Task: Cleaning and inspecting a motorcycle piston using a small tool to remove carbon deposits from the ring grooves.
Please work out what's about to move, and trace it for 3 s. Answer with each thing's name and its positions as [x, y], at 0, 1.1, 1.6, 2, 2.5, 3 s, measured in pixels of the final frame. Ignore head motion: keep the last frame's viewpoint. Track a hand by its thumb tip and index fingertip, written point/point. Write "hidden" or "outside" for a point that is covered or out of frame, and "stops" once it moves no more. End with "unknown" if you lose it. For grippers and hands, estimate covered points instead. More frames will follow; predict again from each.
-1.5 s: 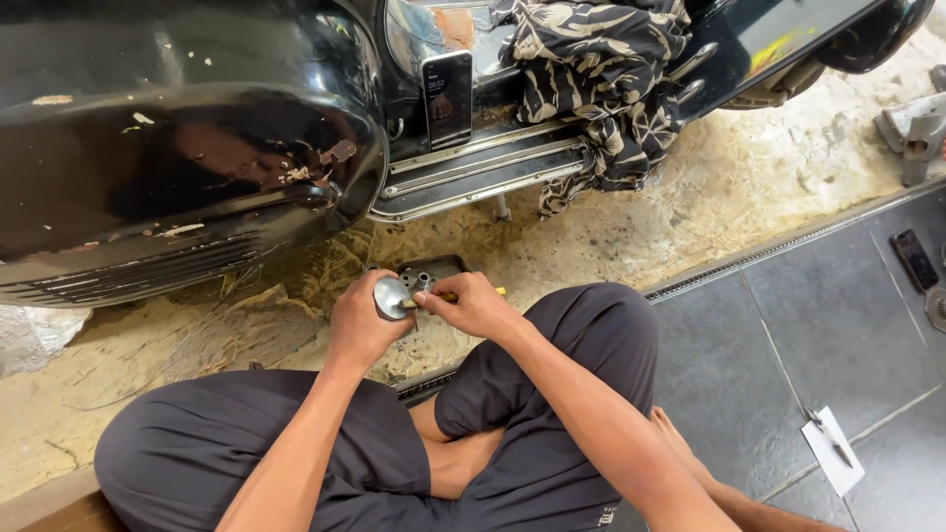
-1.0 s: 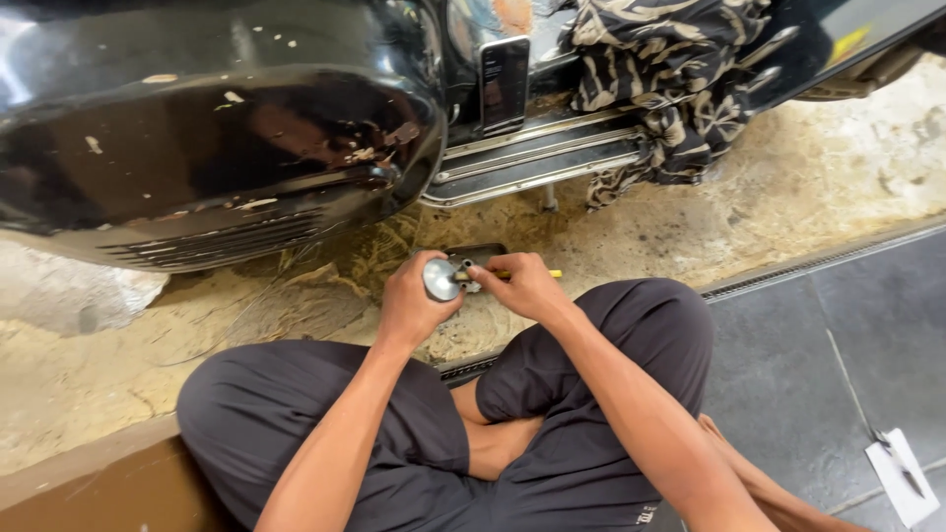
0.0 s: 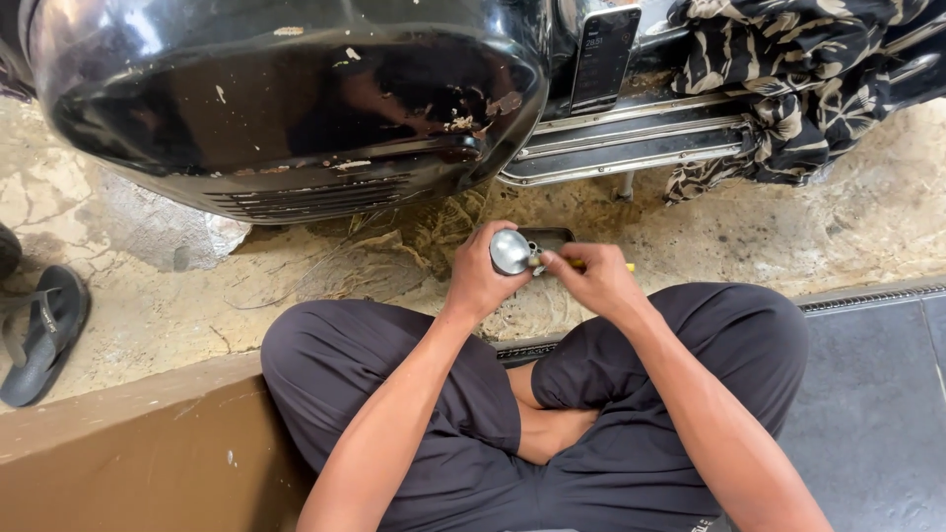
right hand: [545, 257]/[560, 281] [545, 255]/[552, 275] [548, 253]/[555, 278] [548, 252]/[558, 278] [547, 252]/[563, 279] [544, 278]/[555, 268]

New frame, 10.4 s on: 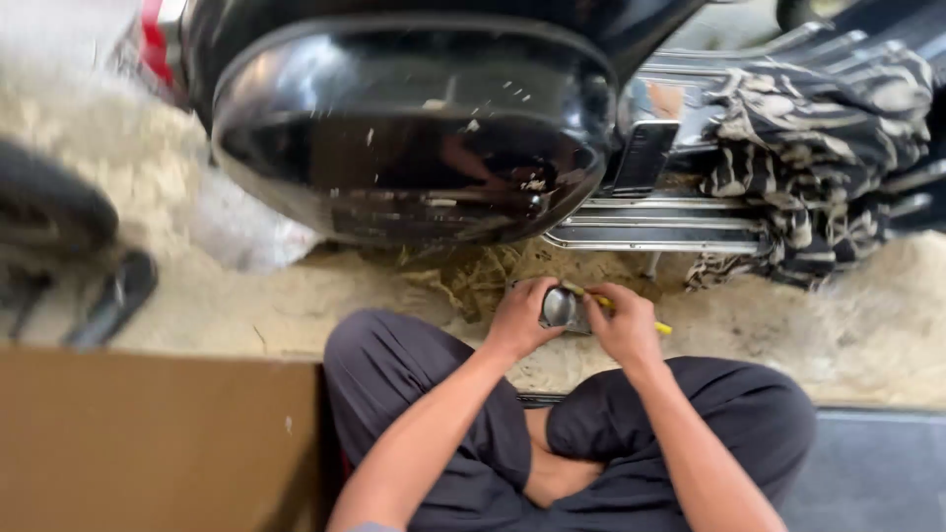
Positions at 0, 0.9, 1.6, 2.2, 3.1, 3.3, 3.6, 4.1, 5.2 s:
small yellow-handled brush: [615, 307] [593, 310] [591, 312] stops

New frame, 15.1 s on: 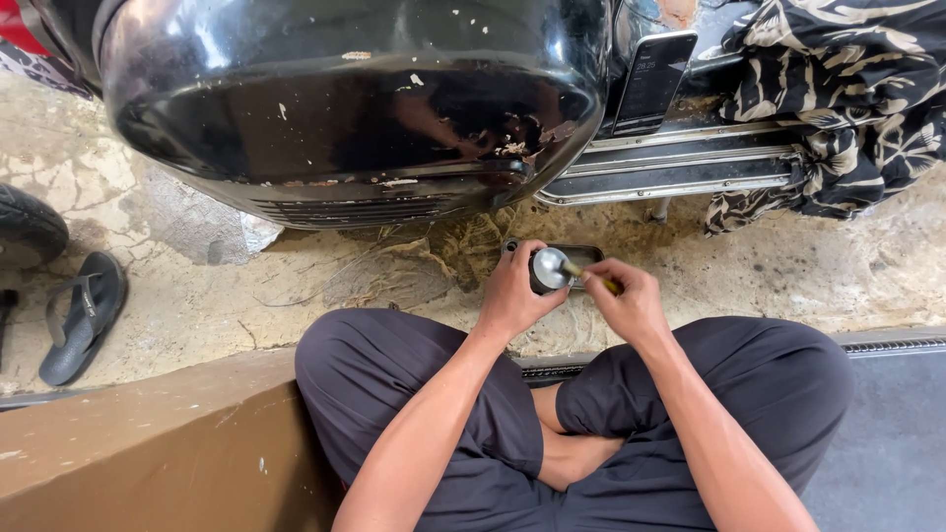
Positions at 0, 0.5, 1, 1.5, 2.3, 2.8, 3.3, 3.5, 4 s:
silver metal piston: [548, 269] [544, 266] [544, 269] [544, 269] [540, 291] [538, 288] [541, 287] stops
left hand: [568, 286]/[540, 246] [567, 282]/[536, 245] [569, 282]/[536, 244] [570, 279]/[535, 246] [535, 249]/[554, 264] [529, 249]/[553, 266] [536, 252]/[551, 262] [534, 250]/[550, 262] [546, 247]/[556, 257]

